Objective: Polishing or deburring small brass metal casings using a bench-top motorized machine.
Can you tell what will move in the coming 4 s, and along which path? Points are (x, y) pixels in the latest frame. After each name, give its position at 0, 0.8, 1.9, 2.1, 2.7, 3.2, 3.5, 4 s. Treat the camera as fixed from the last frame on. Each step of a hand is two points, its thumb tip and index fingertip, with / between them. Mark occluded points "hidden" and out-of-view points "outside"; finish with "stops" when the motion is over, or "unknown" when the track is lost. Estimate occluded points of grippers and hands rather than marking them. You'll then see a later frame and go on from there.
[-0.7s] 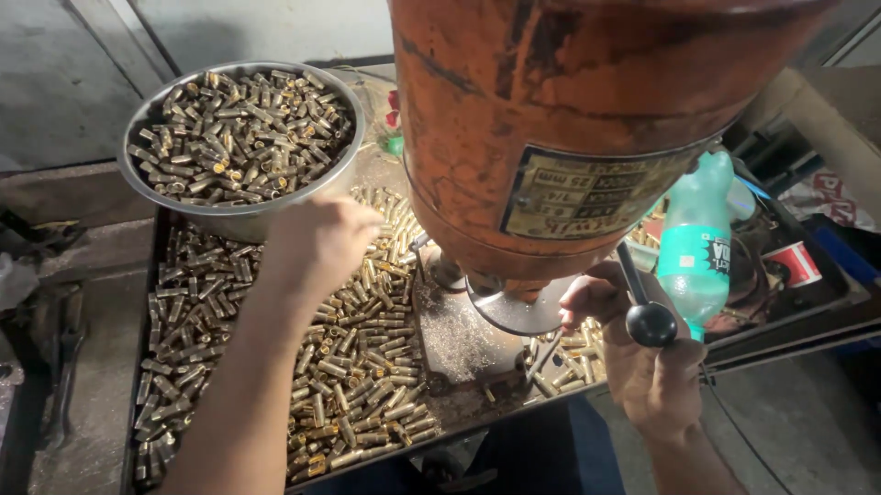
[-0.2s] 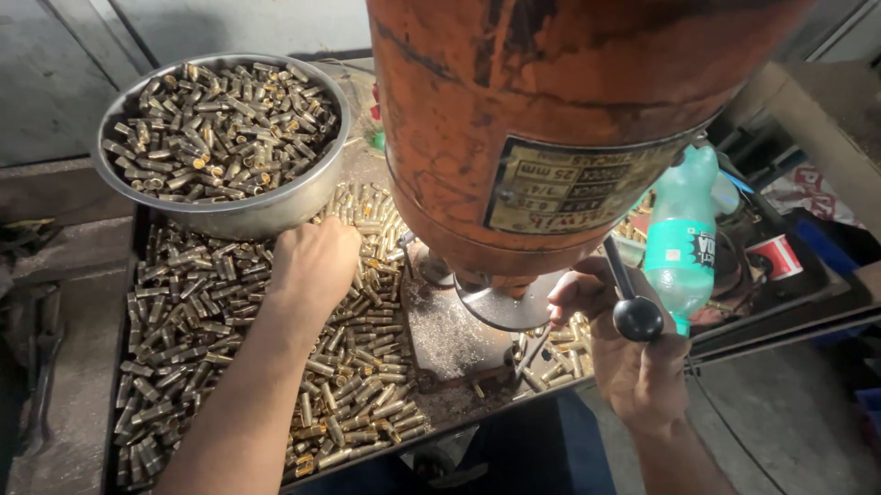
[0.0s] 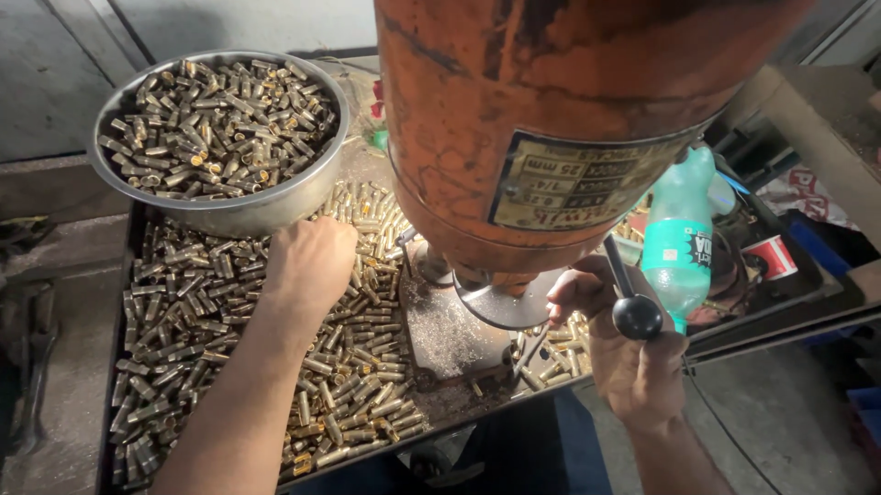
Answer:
feed lever with black ball knob: (636, 316) (636, 317) (599, 302) (589, 298) (576, 290) (635, 313) (630, 312) (627, 317)
small brass casing: hidden hidden (462, 293) (462, 294) (460, 294) (455, 292) (433, 273) hidden
left hand: (325, 247)/(332, 253) (413, 288)/(419, 268) (452, 310)/(453, 294) (451, 309)/(453, 295) (451, 309)/(455, 293) (448, 309)/(455, 290) (418, 280)/(419, 265) (280, 171)/(279, 155)
right hand: (685, 342)/(581, 258) (690, 343)/(582, 260) (625, 311)/(583, 251) (607, 305)/(578, 253) (589, 299)/(568, 259) (647, 321)/(578, 256) (653, 331)/(582, 259) (652, 345)/(575, 262)

